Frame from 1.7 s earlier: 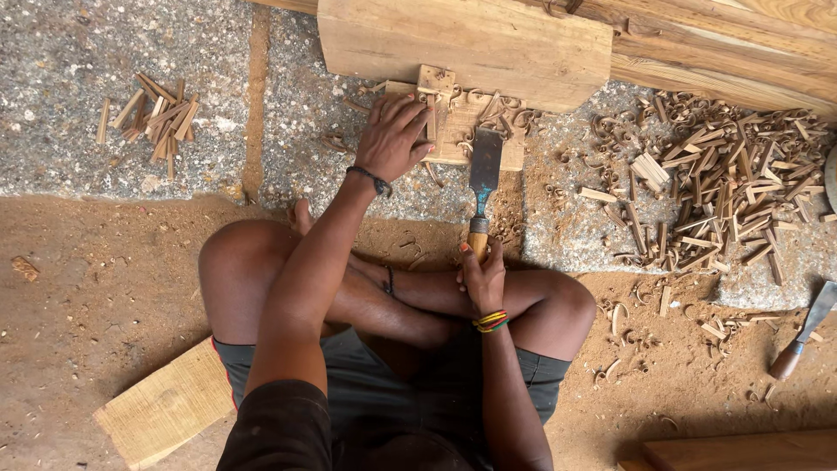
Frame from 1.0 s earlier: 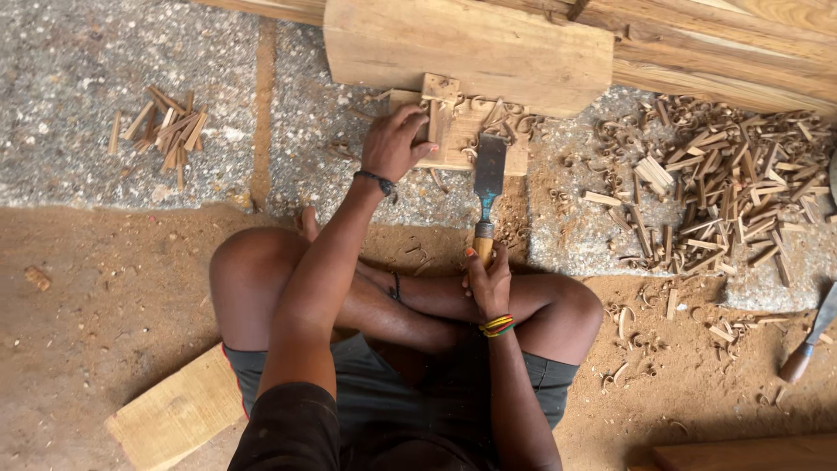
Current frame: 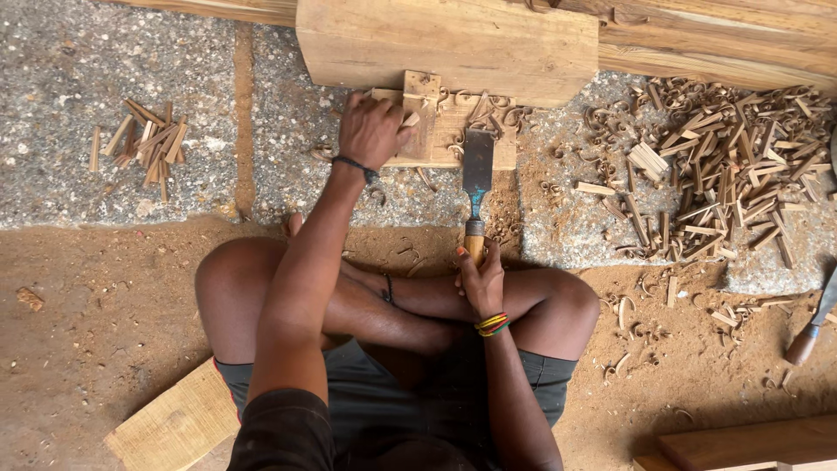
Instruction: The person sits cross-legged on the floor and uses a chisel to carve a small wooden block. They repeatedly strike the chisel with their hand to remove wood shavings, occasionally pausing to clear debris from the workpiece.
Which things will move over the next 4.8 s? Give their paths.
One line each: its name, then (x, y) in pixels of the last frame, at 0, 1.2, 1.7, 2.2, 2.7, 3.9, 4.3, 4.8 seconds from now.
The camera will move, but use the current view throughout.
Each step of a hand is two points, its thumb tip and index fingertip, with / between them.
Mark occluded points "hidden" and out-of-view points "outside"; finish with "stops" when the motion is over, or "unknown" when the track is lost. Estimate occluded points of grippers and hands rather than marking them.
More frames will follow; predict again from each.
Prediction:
wide chisel with wooden handle and blue neck: (476, 201) (475, 212) (478, 211) (460, 222) (442, 215) (435, 208) (447, 180) (477, 194)
small thin wooden strip workpiece: (411, 120) (426, 122) stops
left hand: (411, 126)/(394, 116) (432, 149)/(412, 104) (432, 143)/(404, 90) (505, 236)/(482, 222) (495, 221)/(467, 216) (488, 207)/(476, 207) (500, 180)/(473, 178) (532, 206)/(503, 200)
right hand: (462, 250)/(474, 244) (469, 263)/(491, 238) (475, 262)/(492, 238) (466, 274)/(475, 247) (452, 268)/(458, 245) (434, 252)/(444, 231) (439, 217)/(451, 193) (480, 238)/(482, 215)

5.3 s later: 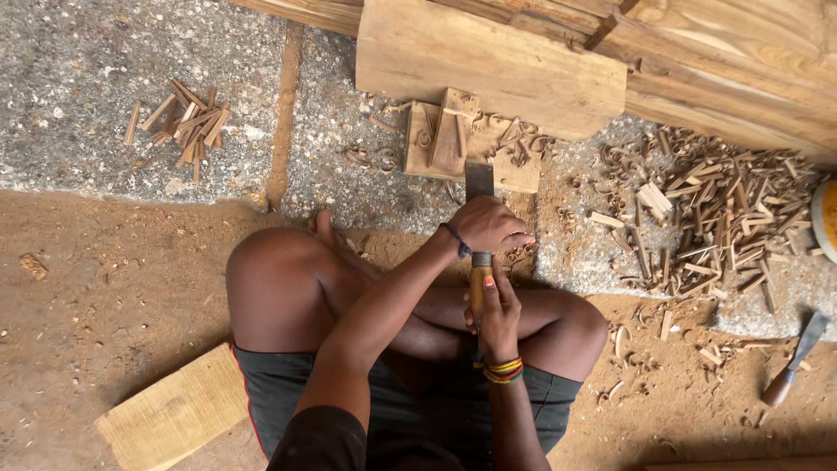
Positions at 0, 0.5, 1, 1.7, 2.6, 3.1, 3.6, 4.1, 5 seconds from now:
wide chisel with wooden handle and blue neck: (481, 233) (522, 235) (534, 247) (527, 246) (474, 231) (471, 228) (470, 221) (468, 212) (465, 202)
left hand: (533, 241)/(516, 236) (459, 172)/(449, 139) (462, 179)/(456, 143) (452, 158)/(447, 129) (525, 250)/(501, 236) (517, 238)/(492, 233) (515, 230)/(493, 227) (512, 219)/(488, 218) (505, 203)/(489, 198)
right hand: (490, 275)/(493, 254) (520, 282)/(527, 260) (529, 293)/(538, 274) (521, 292)/(534, 273) (488, 279)/(489, 257) (484, 277)/(486, 254) (483, 271)/(485, 250) (470, 256)/(478, 237) (474, 239)/(480, 219)

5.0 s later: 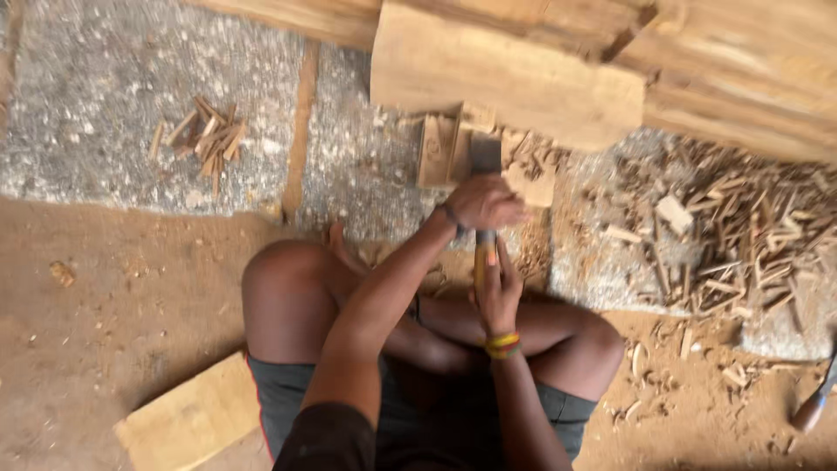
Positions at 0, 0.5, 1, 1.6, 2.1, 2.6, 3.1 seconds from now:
wide chisel with wooden handle and blue neck: (485, 211) (542, 258) (537, 244) (532, 242) (512, 241) (485, 242) (483, 242)
left hand: (526, 213)/(510, 207) (477, 181)/(472, 158) (480, 172)/(478, 153) (476, 171)/(479, 144) (532, 224)/(533, 177) (537, 268)/(504, 253) (533, 262)/(503, 249)
right hand: (493, 250)/(499, 229) (538, 305)/(545, 282) (534, 291)/(541, 270) (531, 289)/(538, 268) (514, 289)/(519, 267) (494, 291)/(496, 268) (492, 290)/(495, 268)

